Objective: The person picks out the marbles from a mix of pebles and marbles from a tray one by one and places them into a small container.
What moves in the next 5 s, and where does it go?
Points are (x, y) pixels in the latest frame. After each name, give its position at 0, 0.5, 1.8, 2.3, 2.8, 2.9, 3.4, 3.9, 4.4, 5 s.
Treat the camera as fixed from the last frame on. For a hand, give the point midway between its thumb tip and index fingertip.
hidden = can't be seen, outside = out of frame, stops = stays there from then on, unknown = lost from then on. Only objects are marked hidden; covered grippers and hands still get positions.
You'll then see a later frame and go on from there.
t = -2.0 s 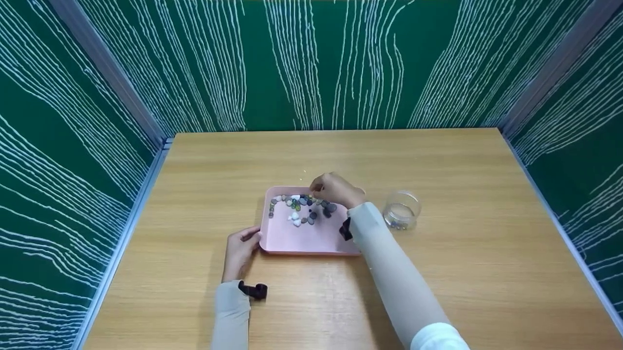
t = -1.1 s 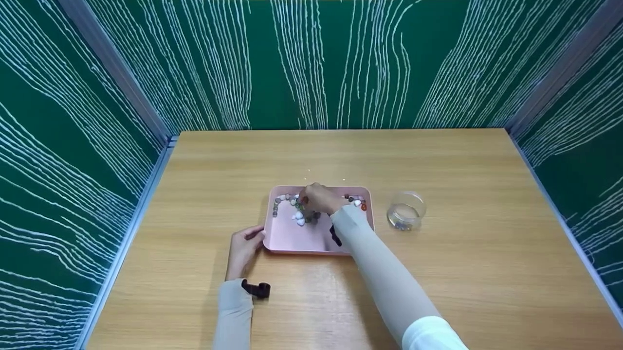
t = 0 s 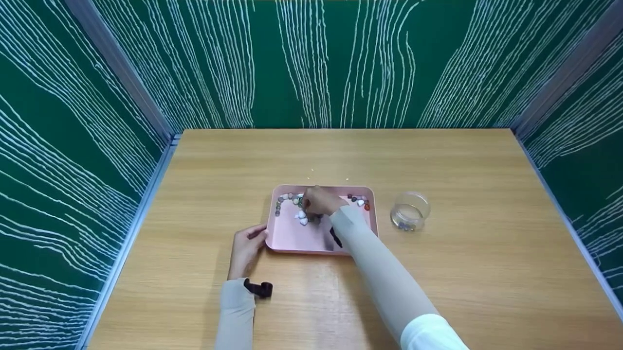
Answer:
dark glass marble: hidden hidden (322, 197) (336, 190) (352, 188) (355, 188) (377, 190) (394, 192) (409, 200) (409, 202)
right hand: (318, 208) (320, 209) (334, 198) (348, 192) (365, 191) (367, 191) (388, 190) (407, 193) (421, 201) (422, 203)

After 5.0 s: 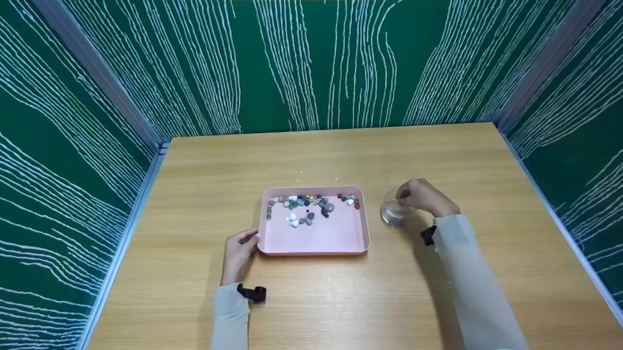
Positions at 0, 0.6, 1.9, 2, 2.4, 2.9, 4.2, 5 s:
right hand: (410, 199) (410, 198) (395, 189) (391, 188) (375, 184) (356, 185) (317, 195) (316, 195)

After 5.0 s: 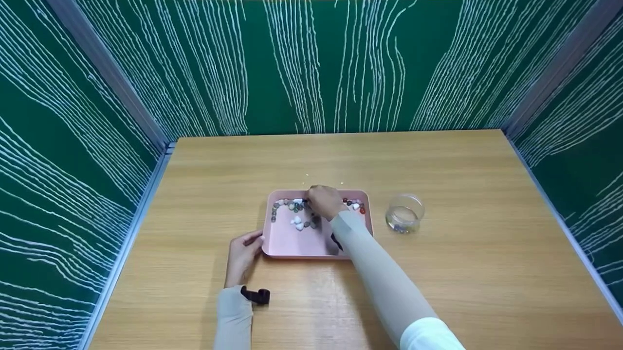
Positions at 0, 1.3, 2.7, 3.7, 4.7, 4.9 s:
dark blue glass marble: hidden hidden (319, 192) (337, 192) (368, 194) (372, 196)
right hand: (322, 199) (324, 200) (332, 196) (349, 190) (377, 193) (382, 195)

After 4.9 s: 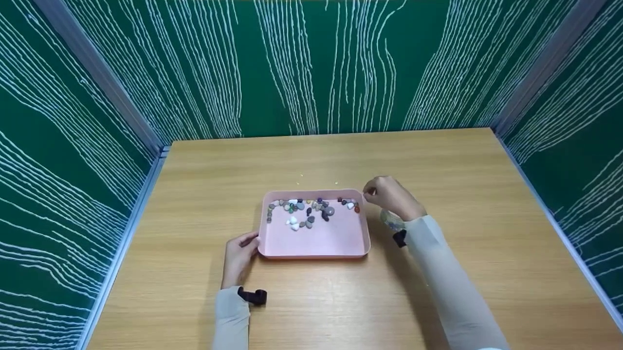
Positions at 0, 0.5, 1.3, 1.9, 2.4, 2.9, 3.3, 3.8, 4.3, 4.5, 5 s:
dark blue glass marble: (366, 194) (382, 198) (398, 202) (398, 203) hidden hidden hidden hidden hidden hidden hidden
right hand: (376, 193) (393, 196) (410, 204) (411, 203) (409, 201) (408, 198) (404, 196) (391, 192) (373, 189) (366, 188) (349, 190)

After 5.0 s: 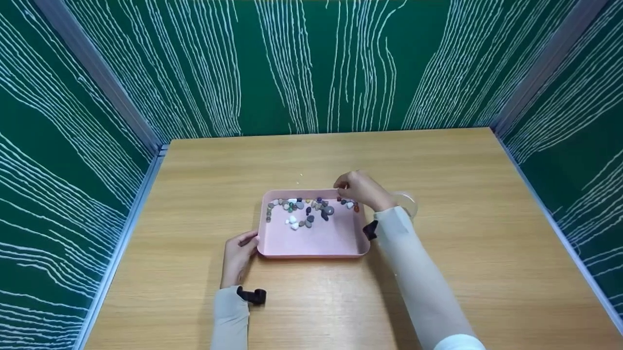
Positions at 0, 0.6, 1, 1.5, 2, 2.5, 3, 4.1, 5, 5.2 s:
right hand: (348, 189) (328, 191) (317, 195) (312, 201) (305, 209) (304, 210) (304, 210) (309, 211) (312, 209) (314, 207)

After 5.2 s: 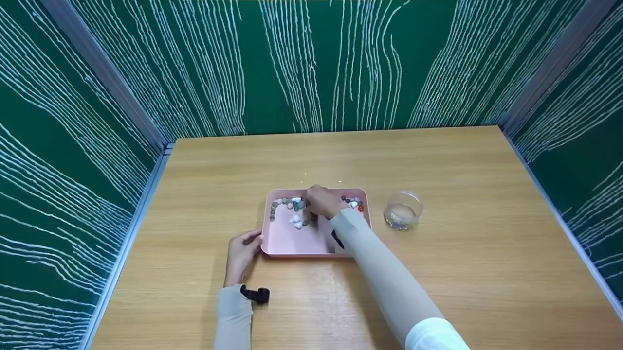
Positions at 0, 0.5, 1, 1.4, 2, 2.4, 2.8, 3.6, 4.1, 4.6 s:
green glass marble: (305, 203) (310, 200) (318, 197) (325, 195) (339, 191) (353, 189) (369, 190) (391, 194) (400, 197) (401, 200)
right hand: (318, 207) (324, 202) (329, 200) (337, 195) (351, 191) (365, 191) (380, 190) (404, 195) (412, 199) (416, 201)

